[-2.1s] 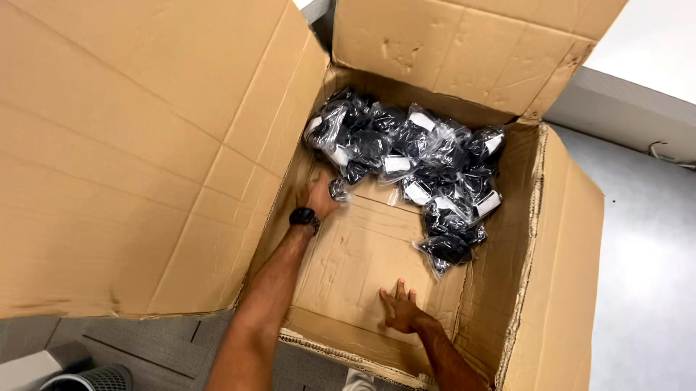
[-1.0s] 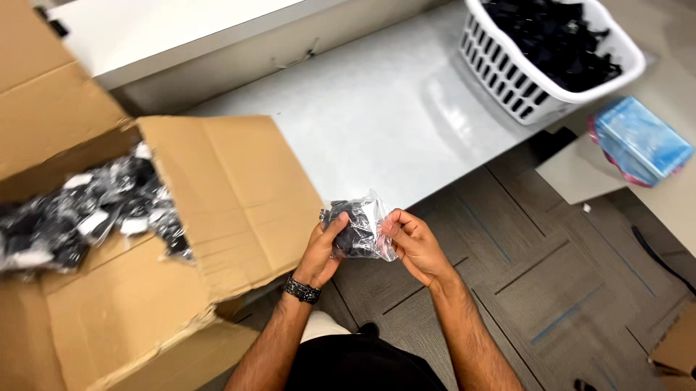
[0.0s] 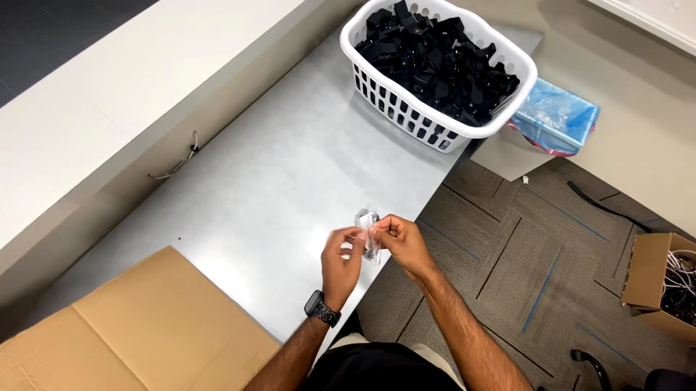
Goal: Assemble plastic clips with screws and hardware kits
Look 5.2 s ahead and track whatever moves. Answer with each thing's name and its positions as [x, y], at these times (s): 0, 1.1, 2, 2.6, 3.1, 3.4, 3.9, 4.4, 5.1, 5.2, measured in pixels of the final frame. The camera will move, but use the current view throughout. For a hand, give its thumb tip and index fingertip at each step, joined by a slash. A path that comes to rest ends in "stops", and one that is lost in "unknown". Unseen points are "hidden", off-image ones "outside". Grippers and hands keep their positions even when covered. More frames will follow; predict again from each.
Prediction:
clear plastic bag with white label: [368, 232] [367, 135] [352, 172] [332, 206] [318, 197] [322, 199] [320, 189] [314, 166] [316, 169] [319, 187]
black strap with mounting plate: [369, 238] [356, 188] [346, 210] [341, 225] [332, 218] [337, 217] [335, 208] [332, 192] [330, 195] [331, 203]
black clip in clear wrapper: hidden hidden hidden hidden hidden [327, 231] [310, 230] [306, 237] stops
left hand: [362, 235]/[362, 228] [349, 179]/[350, 184] [322, 212]/[320, 217] [331, 237]/[328, 236] [321, 225]/[322, 226] [330, 230]/[330, 235] [308, 224]/[315, 230] [307, 233]/[309, 247] [307, 220]/[311, 228] [329, 212]/[323, 226]
right hand: [366, 229]/[369, 229] [349, 183]/[353, 185] [349, 185]/[338, 197] [344, 212]/[345, 210] [341, 204]/[341, 203] [344, 201]/[344, 199] [351, 198]/[351, 197] [340, 188]/[342, 186] [338, 212]/[337, 213] [337, 230]/[338, 231]

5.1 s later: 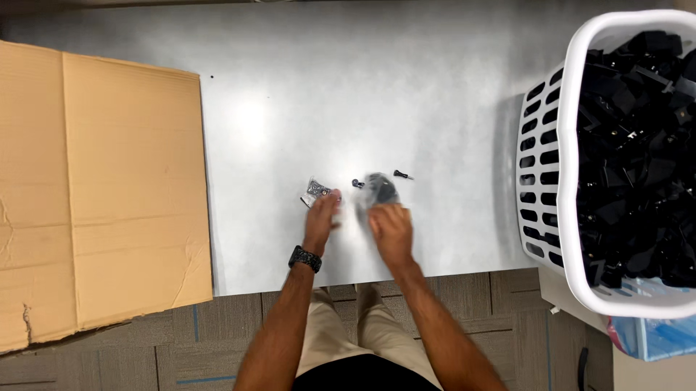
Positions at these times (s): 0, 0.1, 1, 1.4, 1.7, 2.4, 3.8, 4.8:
clear plastic bag with white label: [380, 192] [367, 199] [304, 235] stops
black strap with mounting plate: [381, 190] [375, 194] [398, 198] [347, 231] [333, 240] [321, 242] [323, 289] [333, 313]
small black mount adapter: [358, 184] [358, 184] [358, 184] [358, 184] [358, 184] [384, 194] [364, 281] [361, 302]
left hand: [337, 190]/[335, 194] [363, 201]/[349, 199] [288, 229]/[281, 212] [351, 223]/[346, 213] [334, 228]/[329, 222] [323, 229]/[319, 217] [330, 292]/[315, 266] [335, 318]/[336, 305]
right hand: [371, 214]/[368, 214] [353, 225]/[353, 226] [404, 202]/[407, 199] [350, 245]/[348, 231] [366, 190]/[368, 180] [384, 194]/[390, 181] [368, 288]/[360, 252] [363, 308]/[369, 272]

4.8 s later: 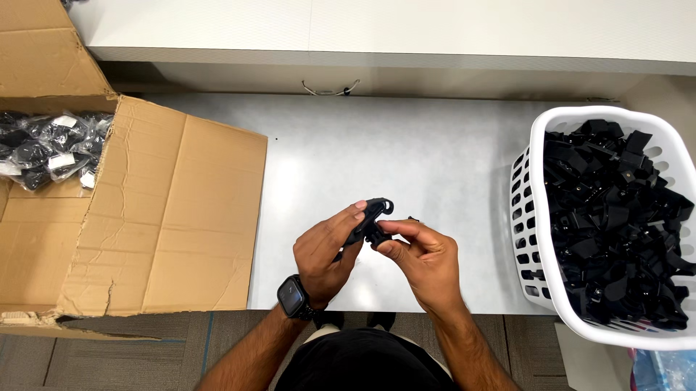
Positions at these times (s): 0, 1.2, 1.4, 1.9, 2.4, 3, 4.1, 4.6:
black strap with mounting plate: [362, 222] [368, 235] [362, 224] [358, 227] [353, 227] [359, 234] [324, 258] [313, 269]
small black mount adapter: [377, 236] [353, 236] [367, 242] [374, 231] [367, 217] [333, 223] [307, 240] [295, 252]
left hand: [363, 229]/[365, 214] [364, 230]/[368, 208] [351, 228]/[353, 207] [364, 228]/[359, 210] [359, 218]/[352, 203] [360, 221]/[360, 208] [324, 245]/[331, 234] [311, 257]/[316, 251]
right hand: [379, 243]/[383, 222] [368, 256]/[393, 226] [358, 260]/[372, 230] [386, 233]/[387, 223] [374, 216]/[369, 208] [348, 234]/[360, 196] [402, 185]/[402, 172] [413, 230]/[407, 224]

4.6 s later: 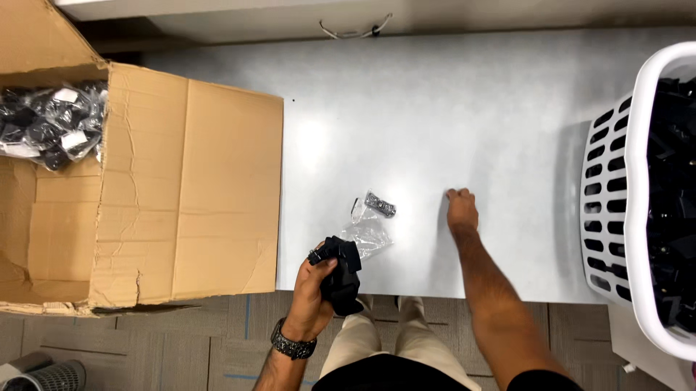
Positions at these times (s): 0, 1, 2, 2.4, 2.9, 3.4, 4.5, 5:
black strap with mounting plate: [339, 274] [413, 319] [404, 339] [399, 340] [396, 303] [420, 325] [436, 329] [488, 352]
small black mount adapter: [318, 255] [394, 272] [414, 279] [413, 281] [397, 243] [433, 265] [449, 268] [503, 295]
black thumb screw: [463, 229] [458, 327] [447, 313] [431, 278] [441, 259] [475, 277] [491, 286] [544, 304]
left hand: [336, 261]/[342, 251] [401, 287]/[427, 260] [408, 299]/[434, 282] [404, 299]/[429, 271] [390, 264]/[414, 251] [424, 289]/[447, 263] [448, 285]/[465, 260] [505, 317]/[514, 280]
right hand: [455, 202]/[448, 194] [463, 323]/[486, 320] [459, 311]/[460, 289] [423, 283]/[448, 278] [471, 286]/[464, 252] [491, 282]/[469, 256] [484, 274]/[474, 239] [555, 243]/[557, 299]

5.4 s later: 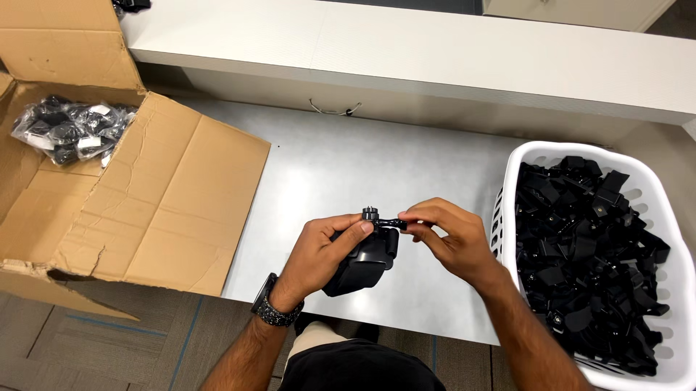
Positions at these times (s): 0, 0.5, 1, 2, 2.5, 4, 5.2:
black strap with mounting plate: [362, 260] [358, 260] [325, 251] [272, 256] [322, 260] [317, 249] [341, 258]
small black mount adapter: [370, 215] [365, 215] [336, 210] [288, 216] [337, 217] [334, 206] [354, 218]
black thumb screw: [393, 223] [386, 221] [356, 217] [309, 227] [359, 226] [355, 216] [368, 225]
left hand: [364, 225]/[377, 218] [360, 224]/[373, 219] [330, 218]/[346, 212] [282, 223]/[302, 219] [331, 225]/[350, 218] [326, 216]/[344, 213] [349, 227]/[363, 218]
right hand: [406, 227]/[400, 216] [395, 215]/[389, 215] [366, 213]/[365, 224] [307, 235]/[315, 227] [362, 233]/[373, 224] [351, 221]/[365, 222] [379, 201]/[390, 241]

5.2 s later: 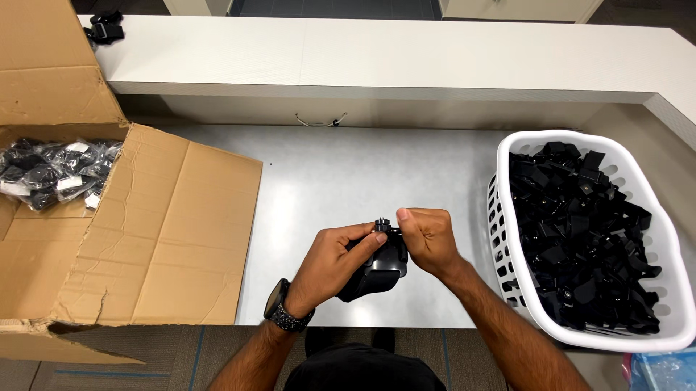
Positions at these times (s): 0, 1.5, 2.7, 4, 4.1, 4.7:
black strap with mounting plate: [376, 267] [320, 312] [344, 276] [340, 270] stops
small black mount adapter: [383, 226] [318, 283] [355, 264] hidden hidden hidden
black thumb screw: [396, 231] [333, 276] [363, 264] hidden hidden hidden
black clip in clear wrapper: hidden [332, 241] [404, 239] [372, 248] [373, 246] [367, 250]
left hand: [380, 235]/[389, 225] [322, 296]/[321, 288] [351, 271]/[342, 259] [344, 236]/[349, 226] [341, 234]/[346, 228] [331, 251]/[337, 251]
right hand: [403, 207]/[417, 244] [358, 224]/[359, 231] [400, 249]/[412, 239] [377, 265]/[384, 236] [379, 260]/[386, 229] [401, 233]/[400, 227]

